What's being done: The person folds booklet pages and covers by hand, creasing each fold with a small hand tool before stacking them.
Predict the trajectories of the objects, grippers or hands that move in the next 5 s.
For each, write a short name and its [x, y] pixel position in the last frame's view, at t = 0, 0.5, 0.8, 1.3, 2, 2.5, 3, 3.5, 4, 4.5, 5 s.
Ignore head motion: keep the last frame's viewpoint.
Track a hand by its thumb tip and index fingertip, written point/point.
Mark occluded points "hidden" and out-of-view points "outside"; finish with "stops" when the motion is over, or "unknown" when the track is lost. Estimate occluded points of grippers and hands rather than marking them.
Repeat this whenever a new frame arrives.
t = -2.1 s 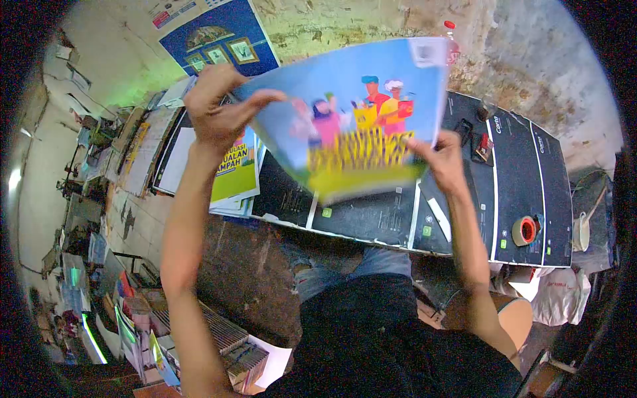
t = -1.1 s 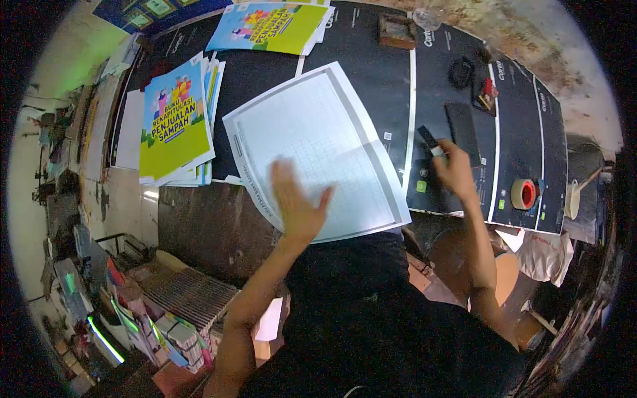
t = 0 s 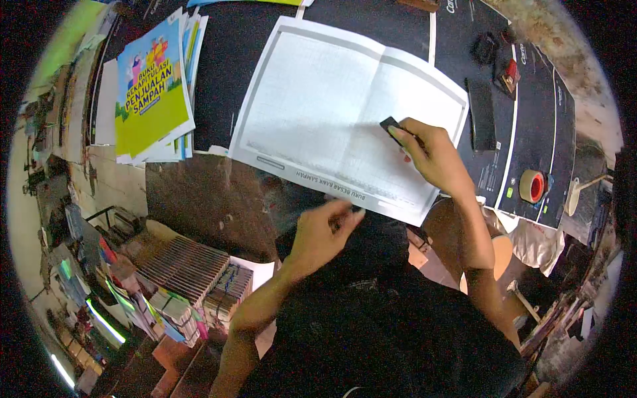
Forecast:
booklet with colorful cover and white grid pages: [350, 119] [345, 117] [341, 112] [338, 105] stops
flat dark blade tool with white handle: [400, 135] [362, 140] [372, 127] [359, 124] stops
left hand: [357, 214]/[347, 199] [357, 173]/[333, 138] unknown
right hand: [395, 135]/[399, 138] [351, 137]/[370, 141] [359, 120]/[378, 125] [350, 116]/[368, 120] stops

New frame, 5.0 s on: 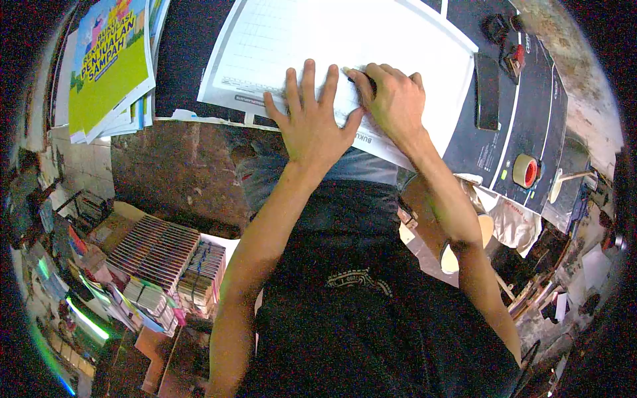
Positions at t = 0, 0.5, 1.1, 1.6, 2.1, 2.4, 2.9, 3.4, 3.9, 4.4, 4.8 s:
booklet with colorful cover and white grid pages: [340, 57] [341, 57] [344, 64] [347, 66] stops
flat dark blade tool with white handle: [369, 83] [369, 92] [439, 59] [370, 95] [360, 102] [360, 102] [361, 101] [362, 95] [363, 97] [364, 95] [368, 89]
left hand: [356, 113]/[336, 67] [356, 111]/[335, 69] [363, 112]/[317, 67] [357, 120]/[322, 80] stops
right hand: [352, 76]/[368, 81] [352, 83]/[366, 87] [428, 60]/[426, 68] [381, 115]/[364, 84] [373, 117]/[354, 90] [373, 118]/[355, 91] [375, 116]/[355, 89] [377, 115]/[358, 86] [380, 110]/[357, 91] [380, 109]/[358, 90] [378, 106]/[358, 77]

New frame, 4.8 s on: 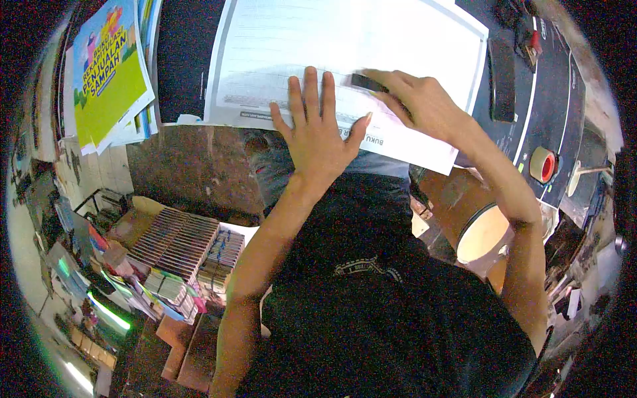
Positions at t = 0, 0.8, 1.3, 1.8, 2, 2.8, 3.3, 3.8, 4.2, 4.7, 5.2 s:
booklet with colorful cover and white grid pages: [348, 62] [349, 63] [349, 64] [349, 64] [348, 64] [346, 62] [353, 63] [350, 88] stops
flat dark blade tool with white handle: [370, 84] [362, 92] [362, 92] [389, 85] [368, 83] [360, 82] [555, 51] [375, 45] stops
right hand: [382, 101]/[359, 72] [382, 112]/[362, 82] [384, 108]/[367, 75] [388, 99]/[383, 79] [384, 96]/[378, 78] [375, 103]/[364, 82] unknown

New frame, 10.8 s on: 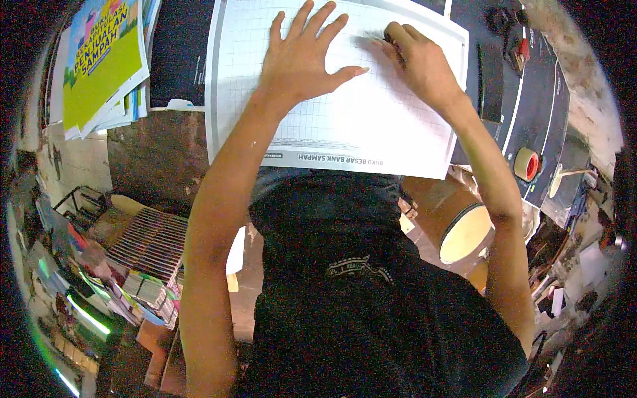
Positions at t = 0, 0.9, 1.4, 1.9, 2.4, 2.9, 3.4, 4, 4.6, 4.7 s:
booklet with colorful cover and white grid pages: [340, 88] [341, 60] [342, 55] [342, 55] [342, 54] hidden hidden [342, 55] stops
flat dark blade tool with white handle: [385, 41] [368, 51] [366, 50] [367, 50] [368, 52] [366, 55] [376, 48] [367, 51] [392, 36] [417, 19]
right hand: [383, 47]/[383, 35] [385, 64]/[360, 45] [386, 63]/[361, 43] [384, 66]/[366, 45] [384, 68]/[367, 46] [385, 74]/[365, 44] [388, 64]/[380, 44] [385, 69]/[368, 42] [398, 41]/[389, 30] [411, 24]/[404, 19]

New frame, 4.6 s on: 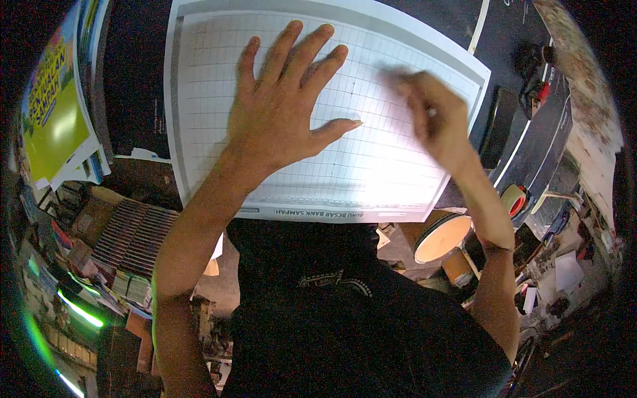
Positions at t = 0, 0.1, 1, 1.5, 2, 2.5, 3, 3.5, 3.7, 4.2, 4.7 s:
booklet with colorful cover and white grid pages: [331, 105] [331, 104] [332, 108] [332, 110] [327, 119] [330, 120] [332, 122] [344, 136] [358, 159] hidden hidden
flat dark blade tool with white handle: [400, 83] [440, 70] [364, 79] [363, 74] [366, 85] [358, 97] [355, 97] [467, 200] [477, 184] [512, 276] [512, 276]
right hand: [407, 91]/[398, 74] [430, 77]/[422, 66] [376, 95]/[365, 77] [378, 88]/[371, 71] [374, 105]/[368, 86] [371, 121]/[360, 103] [378, 117]/[368, 99] [492, 177]/[487, 173] [487, 183]/[489, 174] [530, 261]/[546, 268] unknown

